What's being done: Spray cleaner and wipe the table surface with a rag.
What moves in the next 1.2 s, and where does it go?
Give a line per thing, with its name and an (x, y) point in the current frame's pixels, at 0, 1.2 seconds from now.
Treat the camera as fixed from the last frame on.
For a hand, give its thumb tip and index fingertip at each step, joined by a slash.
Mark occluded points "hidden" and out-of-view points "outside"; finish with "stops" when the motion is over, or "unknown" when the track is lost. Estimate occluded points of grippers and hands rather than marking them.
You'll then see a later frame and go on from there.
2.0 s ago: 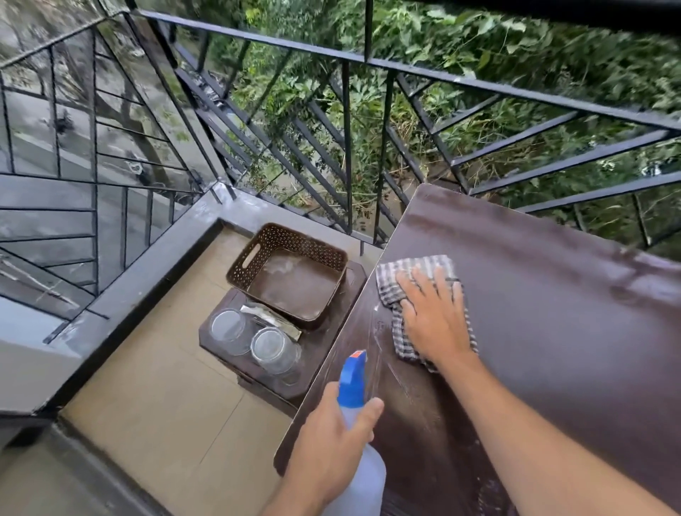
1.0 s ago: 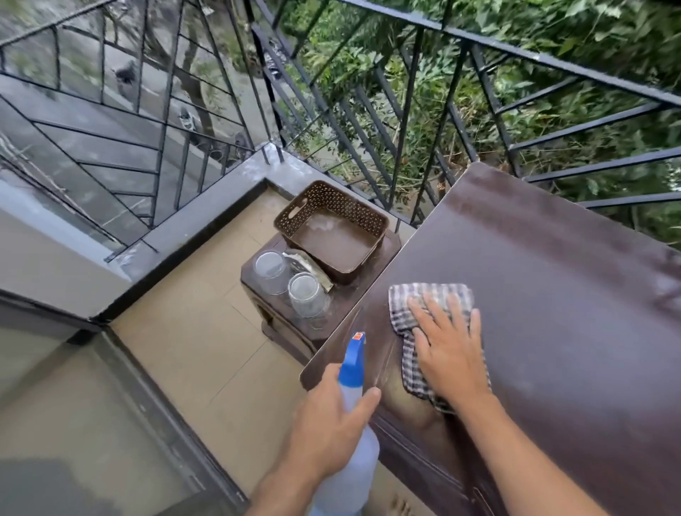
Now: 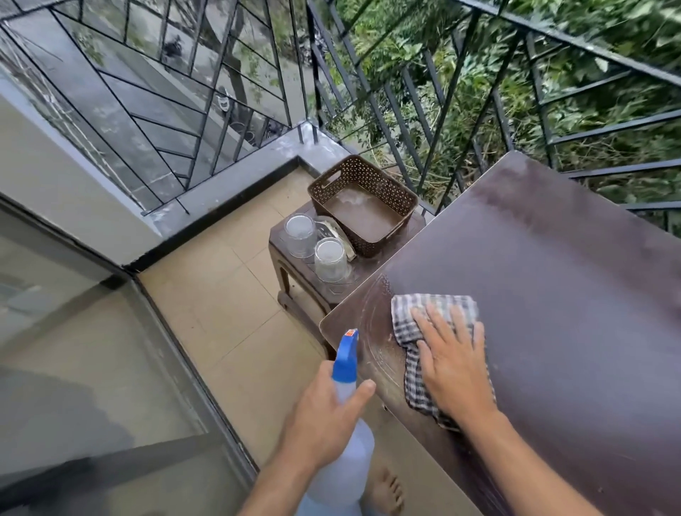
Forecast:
white spray bottle with blue nozzle: (343, 429) (339, 461)
checkered rag: (438, 353) (386, 301)
left hand: (372, 378)/(354, 374) (360, 404)/(345, 401)
right hand: (424, 345)/(419, 315) (368, 292)/(363, 268)

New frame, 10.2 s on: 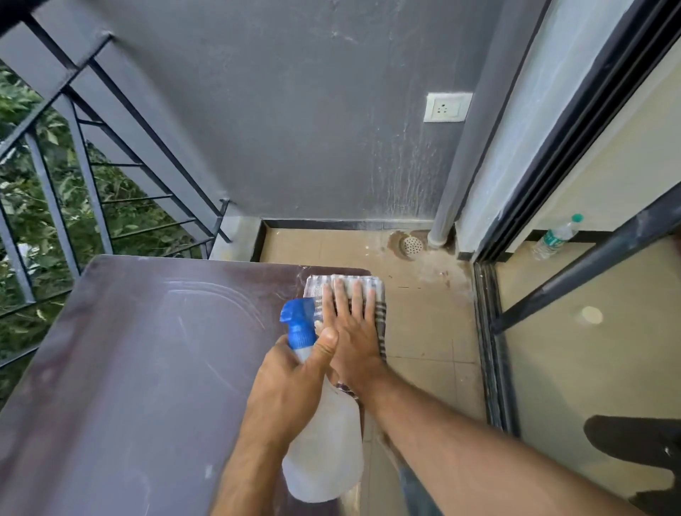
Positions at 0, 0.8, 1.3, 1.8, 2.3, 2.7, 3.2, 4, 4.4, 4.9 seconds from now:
white spray bottle with blue nozzle: (318, 415) (280, 389) (259, 402) (240, 451) (239, 480) (228, 499) outside (186, 425) (175, 400) (167, 372)
checkered rag: (346, 325) (328, 300) (330, 347) (303, 345) (301, 366) (298, 364) (261, 366) (252, 372) (225, 356) (190, 329)
left hand: (327, 325)/(321, 361) (275, 309)/(281, 345) (247, 329)/(259, 363) (219, 368)/(238, 402) (208, 398)/(232, 430) (190, 422)/(218, 450) (181, 451)/(203, 482) (148, 356)/(173, 391) (136, 338)/(160, 372) (132, 316)/(150, 346)
right hand: (323, 332)/(333, 294) (306, 296)/(313, 263) (308, 350)/(306, 309) (279, 351)/(276, 309) (284, 368)/(273, 332) (278, 370)/(269, 333) (245, 376)/(231, 340) (223, 404)/(206, 365) (188, 389)/(179, 371) (179, 353)/(168, 343)

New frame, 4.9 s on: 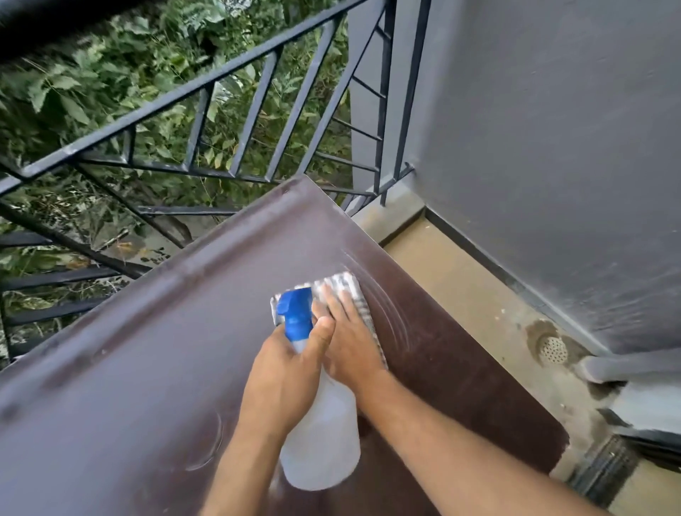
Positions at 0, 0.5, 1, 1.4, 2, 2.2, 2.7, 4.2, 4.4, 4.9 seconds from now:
white spray bottle with blue nozzle: (316, 402) (345, 388) (349, 397) (345, 412) (318, 417) (309, 425) outside outside outside outside
checkered rag: (335, 319) (383, 373) (389, 345) (393, 365) (340, 277) (338, 271) (363, 363) outside (168, 488) outside
left hand: (322, 312)/(313, 349) (352, 297)/(341, 337) (356, 306)/(346, 345) (351, 315)/(339, 354) (315, 324)/(316, 357) (301, 331)/(302, 362) (256, 429)/(261, 459) outside outside outside
right hand: (315, 339)/(308, 312) (341, 381)/(335, 340) (356, 344)/(362, 302) (365, 367)/(364, 323) (325, 278)/(325, 245) (322, 273)/(322, 238) (341, 362)/(338, 318) outside (141, 496)/(122, 457) outside

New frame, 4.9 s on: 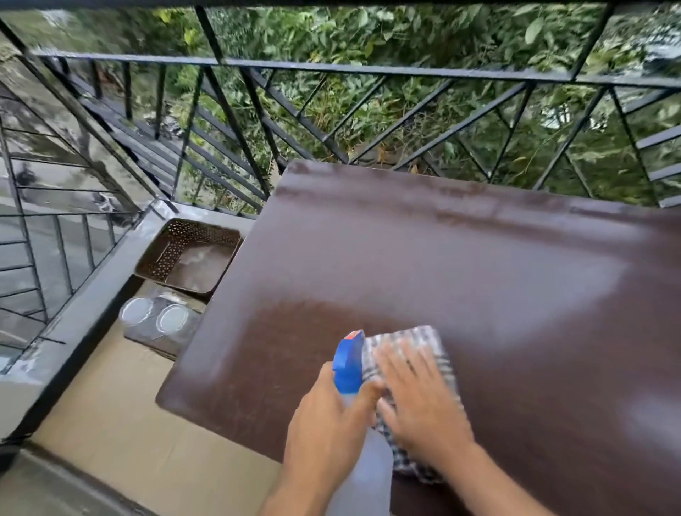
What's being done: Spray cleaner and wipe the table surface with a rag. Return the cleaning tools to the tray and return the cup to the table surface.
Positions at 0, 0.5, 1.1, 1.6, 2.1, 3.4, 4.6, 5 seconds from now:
white spray bottle with blue nozzle: (356, 447) (336, 489) (275, 515) (200, 452) (168, 389) (108, 293) (164, 250) (160, 254)
checkered rag: (413, 396) (362, 356) (265, 389) (262, 374) (259, 360) (229, 283) (210, 266) (207, 262)
left hand: (379, 374)/(367, 367) (344, 412)/(335, 404) (255, 441)/(270, 440) (186, 372)/(199, 387) (139, 329)/(180, 323) (81, 241)/(122, 257) (165, 241)/(166, 238) (162, 249)/(163, 236)
right hand: (377, 398)/(382, 353) (336, 362)/(334, 330) (253, 413)/(233, 399) unknown

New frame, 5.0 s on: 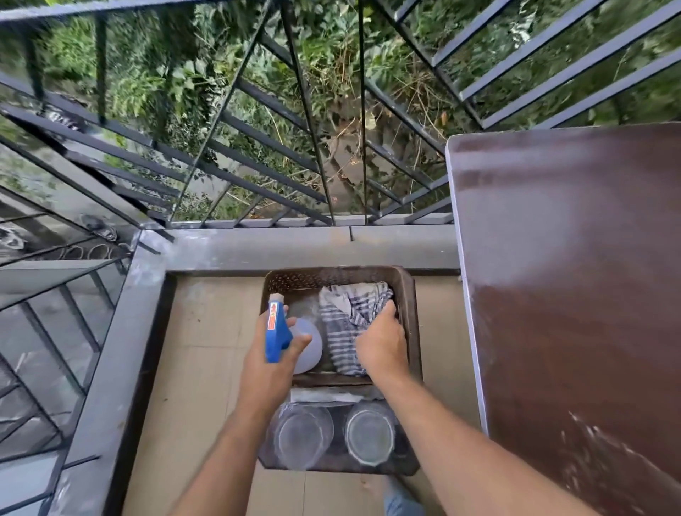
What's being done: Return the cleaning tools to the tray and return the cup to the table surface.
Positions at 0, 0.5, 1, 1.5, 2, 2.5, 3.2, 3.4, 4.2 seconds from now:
smooth clear glass cup: (302, 434) (302, 434) (302, 434) (301, 437) (300, 448) (301, 402) outside outside outside
faceted clear glass cup: (370, 433) (370, 433) (370, 433) (370, 431) (375, 438) (461, 367) outside outside outside
left hand: (310, 335)/(286, 309) (299, 375)/(264, 351) (337, 452)/(289, 409) (337, 459)/(278, 415) (336, 466)/(292, 428) (358, 434)/(295, 388) outside outside outside
right hand: (375, 337)/(392, 303) (395, 357)/(399, 329) (391, 418)/(407, 403) (344, 466)/(392, 404) (349, 469)/(383, 412) (427, 415)/(479, 344) outside outside outside

